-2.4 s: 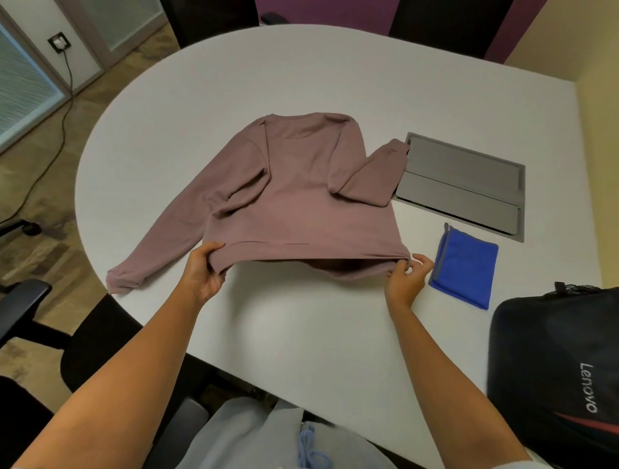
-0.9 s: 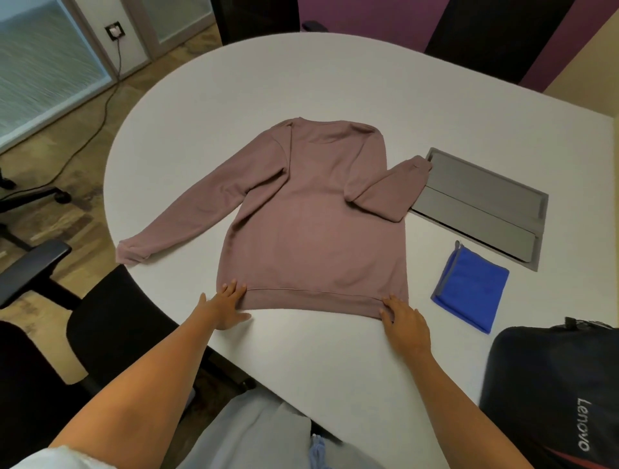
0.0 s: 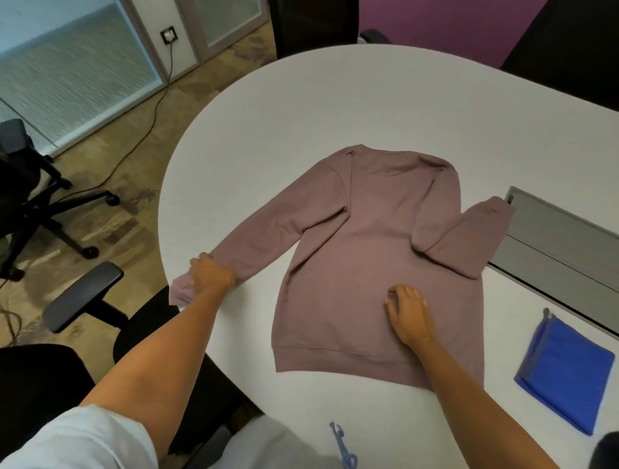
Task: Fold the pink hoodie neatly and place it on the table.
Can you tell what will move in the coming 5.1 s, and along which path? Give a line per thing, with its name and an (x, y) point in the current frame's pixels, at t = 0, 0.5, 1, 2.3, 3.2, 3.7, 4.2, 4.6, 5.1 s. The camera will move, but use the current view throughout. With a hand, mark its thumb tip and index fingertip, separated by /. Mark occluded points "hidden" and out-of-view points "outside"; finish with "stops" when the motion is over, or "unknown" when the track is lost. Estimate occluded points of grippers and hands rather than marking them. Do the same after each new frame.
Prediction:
pink sweatshirt: (382, 266) (381, 264) (383, 266) (386, 281) (424, 283) (425, 276) (424, 271) stops
left hand: (225, 267)/(209, 260) (186, 283)/(176, 285) (283, 250)/(281, 259) (289, 316)/(287, 319) (377, 361)/(373, 350) (400, 244)/(406, 248) (417, 207)/(407, 220) (431, 191)/(428, 203) (428, 219)/(428, 223)
right hand: (390, 301)/(392, 295) (375, 305)/(376, 291) (368, 288)/(367, 287) (406, 236)/(408, 240) (586, 189)/(584, 183) (509, 206)/(506, 208) (497, 223)/(495, 228) (504, 230)/(495, 233) (530, 235)/(535, 231)

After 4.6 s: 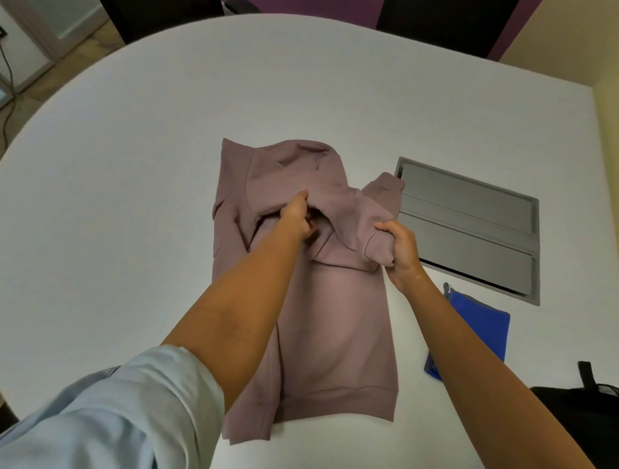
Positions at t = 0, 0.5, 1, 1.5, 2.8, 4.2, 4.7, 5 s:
pink sweatshirt: (311, 280) (308, 282) (298, 289) (301, 283) (302, 277) (276, 322) (284, 306) (283, 308)
left hand: (307, 187)/(310, 198) (308, 221)/(309, 224) (271, 305)/(251, 277) (261, 262)/(260, 251) (282, 237)/(282, 225) (267, 374)/(259, 358) (229, 400)/(232, 401) (221, 409)/(228, 397)
right hand: (374, 226)/(371, 227) (404, 222)/(408, 218) (392, 228)/(400, 223) (389, 231)/(393, 228) (358, 241)/(361, 244) (297, 286)/(288, 280) (249, 439)/(243, 415) (248, 442)/(237, 430)

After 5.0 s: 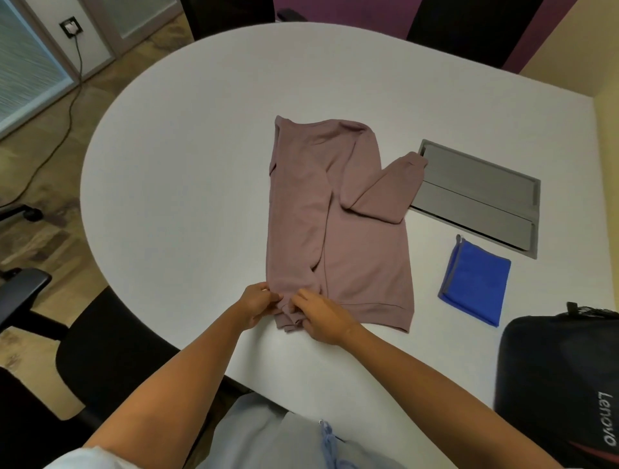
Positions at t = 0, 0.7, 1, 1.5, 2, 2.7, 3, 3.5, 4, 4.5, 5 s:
pink sweatshirt: (334, 224) (334, 223) (334, 221) (329, 221) (324, 221) (316, 219) (316, 219) (317, 215) (317, 218) (317, 220) (320, 224)
left hand: (279, 300)/(284, 294) (287, 296)/(272, 279) (288, 255)/(264, 254) (271, 247)/(259, 254) (311, 265)/(295, 228) (294, 284)/(285, 227) (294, 283)/(288, 224) (294, 283)/(288, 222) (297, 225)/(304, 237) (300, 243)/(298, 244) (321, 196)/(321, 201)
right hand: (303, 316)/(295, 307) (302, 286)/(317, 284) (309, 259)/(329, 263) (337, 256)/(353, 242) (341, 271)/(363, 244) (364, 228)/(374, 230) (394, 198)/(414, 205) (393, 173)/(399, 176) (337, 258)/(328, 245) (365, 277)/(383, 266) (359, 306)/(368, 305)

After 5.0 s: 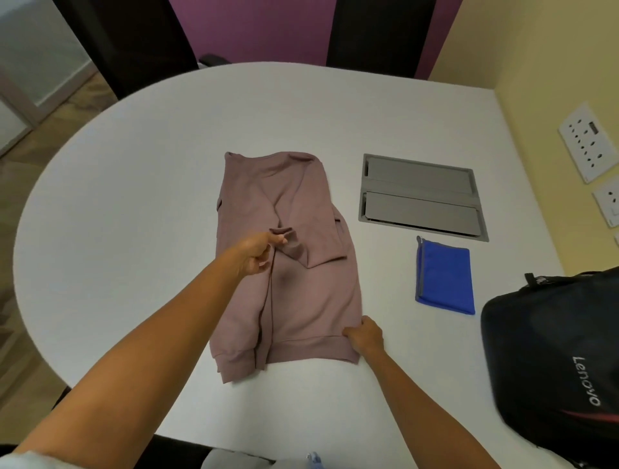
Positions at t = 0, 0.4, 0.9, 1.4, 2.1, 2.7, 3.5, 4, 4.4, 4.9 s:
pink sweatshirt: (287, 261) (285, 262) (287, 260) (283, 253) (243, 253) (242, 260) (250, 254) (250, 253) (248, 250) (248, 248)
left hand: (281, 236)/(283, 240) (275, 252)/(269, 255) (279, 246)/(267, 251) (260, 164)/(259, 163) (44, 55)/(64, 45) (222, 258)/(228, 249) (256, 333)/(237, 343) (232, 263)/(211, 262) (217, 200)/(217, 218) (260, 203)/(255, 195)
right hand: (345, 331)/(354, 327) (345, 334)/(353, 327) (346, 332)/(353, 328) (334, 308)/(349, 302) (240, 353)/(233, 318) (258, 306)/(251, 318) (264, 320)/(268, 312) (281, 258)/(278, 255) (279, 220)/(276, 220) (271, 166)/(273, 180)

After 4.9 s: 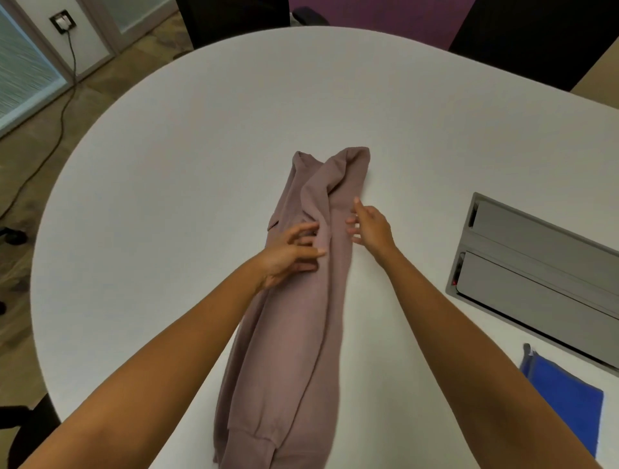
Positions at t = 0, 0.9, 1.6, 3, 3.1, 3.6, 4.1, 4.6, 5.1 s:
pink sweatshirt: (295, 305) (297, 299) (301, 301) (288, 313) (290, 316) (288, 330) (287, 337) (293, 319) (292, 314)
left hand: (326, 254)/(321, 235) (281, 218)/(295, 218) (293, 227)/(290, 228) (272, 272)/(290, 273) (283, 294)/(295, 293) (279, 346)/(285, 337) (270, 400)/(275, 376) (270, 413)/(240, 367) (284, 285)/(251, 258)
right hand: (354, 199)/(349, 214) (343, 200)/(335, 207) (335, 219)/(336, 226) (318, 271)/(316, 270) (302, 305)/(303, 291) (288, 363)/(291, 336) (290, 390)/(289, 375) (304, 410)/(309, 407) (333, 264)/(338, 262)

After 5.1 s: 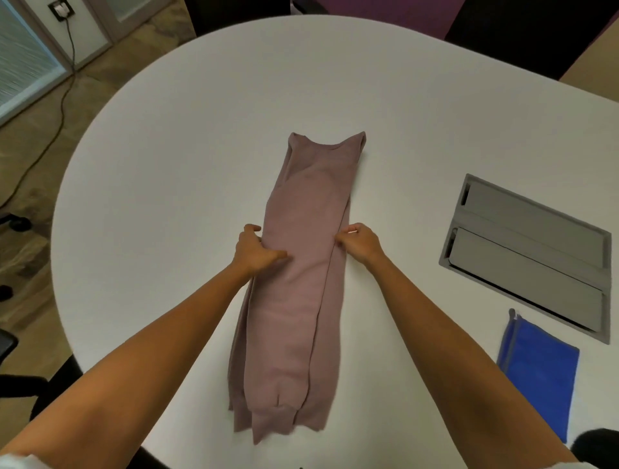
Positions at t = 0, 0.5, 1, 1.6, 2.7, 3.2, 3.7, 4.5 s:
pink sweatshirt: (298, 280) (302, 270) (304, 266) (305, 259) (305, 254) (303, 252) (298, 272) (305, 286)
left hand: (291, 253)/(259, 230) (302, 199)/(307, 202) (314, 206)/(299, 189) (325, 251)/(325, 210) (309, 230)/(305, 172) (306, 227)/(307, 174) (303, 277)/(278, 217) (289, 370)/(255, 368)
right hand: (335, 235)/(340, 234) (352, 193)/(355, 202) (353, 176)/(356, 185) (353, 143)/(351, 152) (324, 192)/(354, 156) (326, 198)/(352, 160) (316, 263)/(316, 233) (297, 447)/(293, 368)

